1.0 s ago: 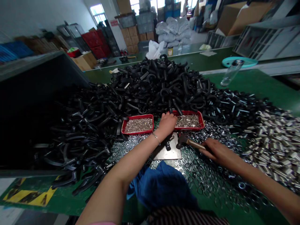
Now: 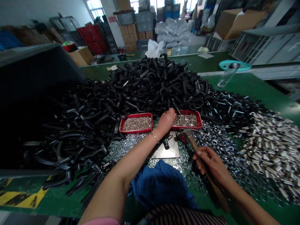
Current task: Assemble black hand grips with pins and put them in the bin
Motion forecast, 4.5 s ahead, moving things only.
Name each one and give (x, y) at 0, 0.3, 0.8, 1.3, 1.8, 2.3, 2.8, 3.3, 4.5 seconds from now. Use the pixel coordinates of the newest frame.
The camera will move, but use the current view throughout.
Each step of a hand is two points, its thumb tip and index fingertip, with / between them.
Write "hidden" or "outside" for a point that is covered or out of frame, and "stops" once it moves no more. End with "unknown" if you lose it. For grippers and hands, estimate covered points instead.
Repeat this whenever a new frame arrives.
wooden-handled hammer: (205, 166) (200, 158) (196, 152) (197, 149) (190, 149) (193, 153) stops
black grip handle with spring: (162, 141) (162, 141) (162, 141) (163, 141) (161, 143) (171, 146) (176, 159) (173, 159) (176, 165)
black hooked grip handle: hidden hidden hidden hidden hidden hidden (126, 107) (141, 133) (170, 158)
left hand: (174, 115)/(173, 115) (159, 129)/(160, 129) (164, 134)/(162, 137) (171, 146)/(163, 130) (169, 148)/(160, 133) (164, 144)/(162, 133) (126, 111)/(129, 112) (138, 116)/(141, 118) (178, 174)/(172, 155)
right hand: (198, 150)/(198, 152) (195, 149)/(195, 148) (189, 147)/(188, 149) (191, 147)/(187, 142) (181, 142)/(178, 137) (172, 138)/(173, 139) (178, 142)/(179, 145) (173, 142)/(176, 147) (172, 160)/(167, 161)

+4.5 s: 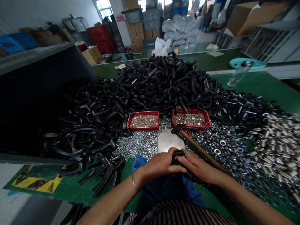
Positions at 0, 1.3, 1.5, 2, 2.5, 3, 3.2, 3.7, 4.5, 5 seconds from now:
wooden-handled hammer: (199, 150) (199, 150) (199, 150) (199, 150) (199, 150) (199, 150) (202, 151) (211, 152) (225, 155) (204, 152)
black grip handle with spring: (183, 162) (170, 149) (170, 149) (170, 149) (170, 149) (169, 150) (170, 150) (172, 147) stops
black hooked grip handle: (177, 156) (171, 139) stops
left hand: (186, 171)/(179, 152) (179, 118)/(180, 120) (180, 117)/(180, 119) (182, 117)/(181, 118) (179, 118)/(181, 117) (168, 138)/(168, 139) (169, 139)/(169, 140) (172, 144)/(171, 144) (173, 150)/(174, 142) (172, 149)/(165, 133)
right hand: (180, 157)/(175, 158) (202, 130)/(200, 129) (186, 120)/(186, 120) (190, 112)/(190, 113) (181, 134)/(183, 135) (178, 134)/(179, 135) (179, 134)/(178, 134) (178, 136)/(180, 136) (202, 145)/(199, 140) (185, 143)/(183, 140)

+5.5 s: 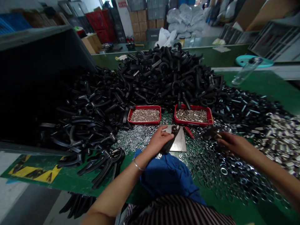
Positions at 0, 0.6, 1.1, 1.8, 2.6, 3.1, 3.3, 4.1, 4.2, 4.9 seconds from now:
black hooked grip handle: (172, 136) (175, 143) (176, 144) (177, 146) (176, 143) (177, 144) (177, 144) (176, 143) (176, 143) (177, 145)
red-handled screwdriver: (189, 133) (189, 128) (181, 125) (180, 127) (191, 127) hidden hidden hidden hidden hidden
left hand: (172, 137)/(168, 126) (169, 142)/(167, 133) (170, 142)/(168, 133) (171, 143)/(168, 133) (166, 136)/(166, 128) (139, 114)/(139, 114) (138, 113)/(138, 113) (146, 113)/(147, 113) (151, 118)/(153, 118) (168, 136)/(167, 136)
right hand: (217, 139)/(218, 140) (188, 130)/(193, 130) (178, 125)/(179, 126) (174, 127)/(177, 127) (189, 130)/(192, 129) (151, 117)/(152, 118) (151, 117)/(151, 117) (173, 134)/(175, 135) (172, 136)/(174, 137) (170, 138)/(172, 137)

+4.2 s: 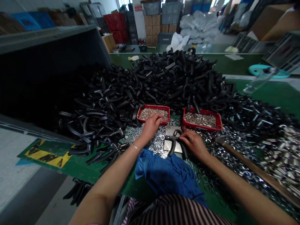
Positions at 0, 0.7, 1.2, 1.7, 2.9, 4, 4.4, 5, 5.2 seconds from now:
wooden-handled hammer: (251, 166) (251, 166) (251, 166) (250, 165) (235, 180) (214, 161) (213, 158) (218, 165) (220, 164)
left hand: (161, 118)/(163, 117) (176, 136)/(174, 137) (178, 139)/(177, 139) (179, 140)/(177, 140) (180, 139)/(178, 140) (153, 114)/(152, 114) (160, 112)/(160, 112) (181, 130)/(181, 132) (180, 130)/(180, 133)
right hand: (181, 137)/(181, 139) (177, 139)/(180, 139) (187, 139)/(185, 135) (232, 154)/(229, 149) (222, 156)/(215, 156) (200, 150)/(198, 153) (201, 151)/(199, 155) (210, 154)/(205, 157) (213, 152)/(207, 156)

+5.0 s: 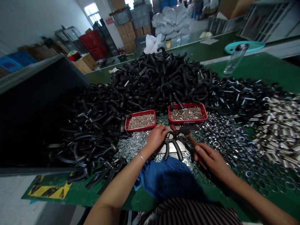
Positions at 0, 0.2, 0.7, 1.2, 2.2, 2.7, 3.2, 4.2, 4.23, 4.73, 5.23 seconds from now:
wooden-handled hammer: (205, 157) (207, 156) (205, 154) (201, 136) (196, 146) (215, 147) (236, 149) stops
black grip handle with spring: (167, 149) (167, 150) (167, 150) (168, 147) (165, 147) (91, 193) (102, 186) (102, 186) (102, 186) hidden hidden
black hooked grip handle: (177, 147) (177, 147) (178, 148) (177, 148) (177, 148) (108, 185) (113, 183) (113, 183) (113, 183) hidden hidden
small metal spring: hidden hidden hidden hidden hidden hidden hidden hidden hidden (258, 121) (215, 118)
left hand: (167, 131)/(168, 132) (167, 131)/(167, 133) (168, 133)/(168, 135) (171, 148)/(172, 145) (170, 150)/(166, 149) (100, 183)/(100, 178) (127, 172)/(131, 167) (145, 160)/(149, 155) (141, 157)/(145, 152) (140, 145)/(140, 143) (155, 143)/(156, 143)
right hand: (196, 148)/(194, 152) (198, 146)/(196, 151) (196, 144)/(194, 150) (188, 133)/(188, 135) (186, 145)/(189, 148) unknown

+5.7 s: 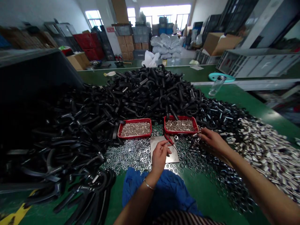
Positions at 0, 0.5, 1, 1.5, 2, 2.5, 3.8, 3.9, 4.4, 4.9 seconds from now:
small metal spring: (197, 135) (227, 135) (230, 131) (176, 152) (176, 154) (175, 147) (174, 156) (173, 156) (158, 146) (161, 147)
thin metal bolt: (166, 143) (166, 144) (171, 146) (171, 149) (173, 153) hidden hidden hidden hidden hidden
black grip handle: hidden hidden hidden hidden hidden hidden (172, 166) (168, 173) (160, 160) (166, 157)
left hand: (167, 144)/(168, 142) (165, 145)/(166, 142) (169, 148)/(169, 144) (171, 149)/(171, 148) (173, 154)/(173, 153) (134, 142)/(136, 138) (173, 166)/(171, 155) (178, 168)/(177, 159) (162, 148)/(162, 149) (166, 147)/(167, 149)
right hand: (198, 134)/(197, 135) (233, 138)/(229, 136) (228, 133)/(229, 132) (178, 153)/(176, 150) (177, 152)/(175, 153) (174, 150)/(172, 146) (172, 155)/(171, 153) (172, 154)/(170, 153) (185, 168)/(186, 170) (172, 151)/(170, 153)

